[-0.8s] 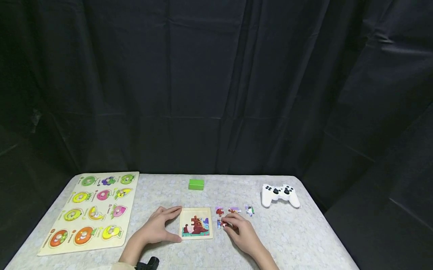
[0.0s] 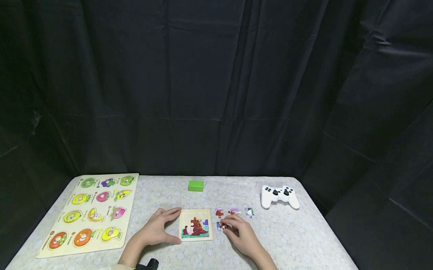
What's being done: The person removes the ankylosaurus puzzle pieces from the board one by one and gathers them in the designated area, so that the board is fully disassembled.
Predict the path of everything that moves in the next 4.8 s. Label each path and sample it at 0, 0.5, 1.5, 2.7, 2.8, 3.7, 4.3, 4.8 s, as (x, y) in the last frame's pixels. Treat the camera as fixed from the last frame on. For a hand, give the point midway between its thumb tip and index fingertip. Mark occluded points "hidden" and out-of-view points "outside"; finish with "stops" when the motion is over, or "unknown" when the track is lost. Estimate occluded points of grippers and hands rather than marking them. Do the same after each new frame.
right hand: (229, 221) (229, 219) (202, 213) (202, 218) stops

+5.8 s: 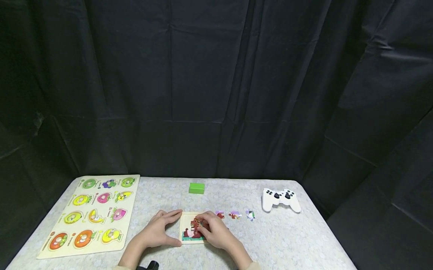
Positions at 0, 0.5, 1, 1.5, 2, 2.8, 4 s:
dark red puzzle piece: (196, 224) (195, 222) (219, 214) (239, 224) (238, 228) (238, 228) hidden
right hand: (204, 219) (204, 216) (227, 209) (248, 219) (246, 223) (246, 223) (215, 216)

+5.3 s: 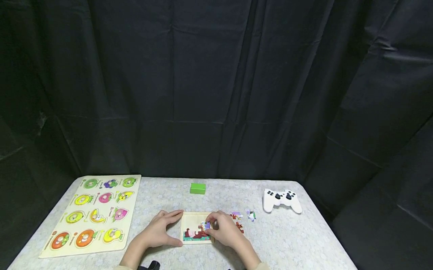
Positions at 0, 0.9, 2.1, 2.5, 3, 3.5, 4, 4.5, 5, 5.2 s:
blue, purple and brown puzzle piece: (206, 226) (206, 225) (206, 225) (206, 225) (205, 225) (206, 225) (210, 221) (238, 214) (258, 224) (258, 229)
right hand: (214, 223) (215, 223) (214, 221) (214, 222) (214, 222) (214, 221) (219, 216) (245, 211) (265, 221) (266, 224)

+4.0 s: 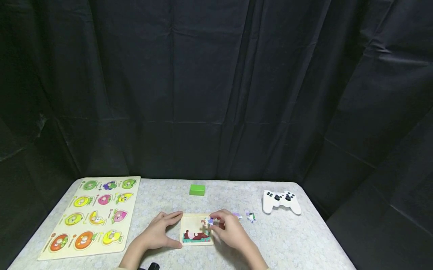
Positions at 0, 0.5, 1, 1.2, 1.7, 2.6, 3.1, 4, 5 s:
blue, purple and brown puzzle piece: (209, 222) (238, 215) (257, 225) (258, 230) (256, 230) (256, 229) (257, 229) hidden (256, 229)
right hand: (218, 217) (245, 212) (265, 222) (265, 226) (263, 225) (264, 224) (264, 224) (255, 213) (196, 219)

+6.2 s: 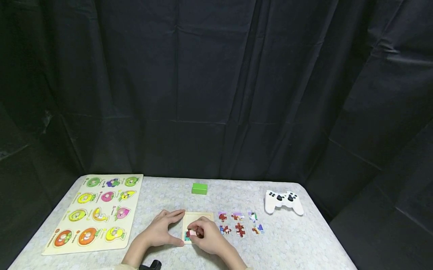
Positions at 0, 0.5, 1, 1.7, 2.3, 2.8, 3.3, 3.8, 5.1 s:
teal and red corner puzzle piece: (189, 235) (190, 235) (190, 235) (190, 234) (190, 235) (190, 234) (189, 233) (202, 221) (227, 247)
right hand: (198, 228) (198, 229) (200, 228) (199, 229) (197, 230) (197, 228) (198, 227) (209, 216) (233, 242)

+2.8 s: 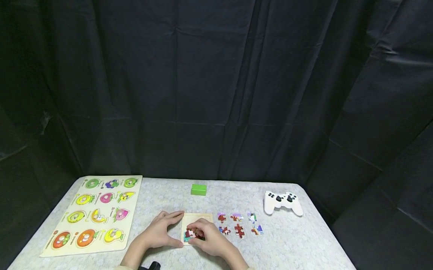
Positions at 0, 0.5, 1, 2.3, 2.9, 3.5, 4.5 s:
teal and red corner puzzle piece: (189, 235) (188, 234) (201, 223) (226, 248) stops
right hand: (196, 229) (197, 228) (208, 217) (233, 243) (232, 244) (232, 244) (231, 230)

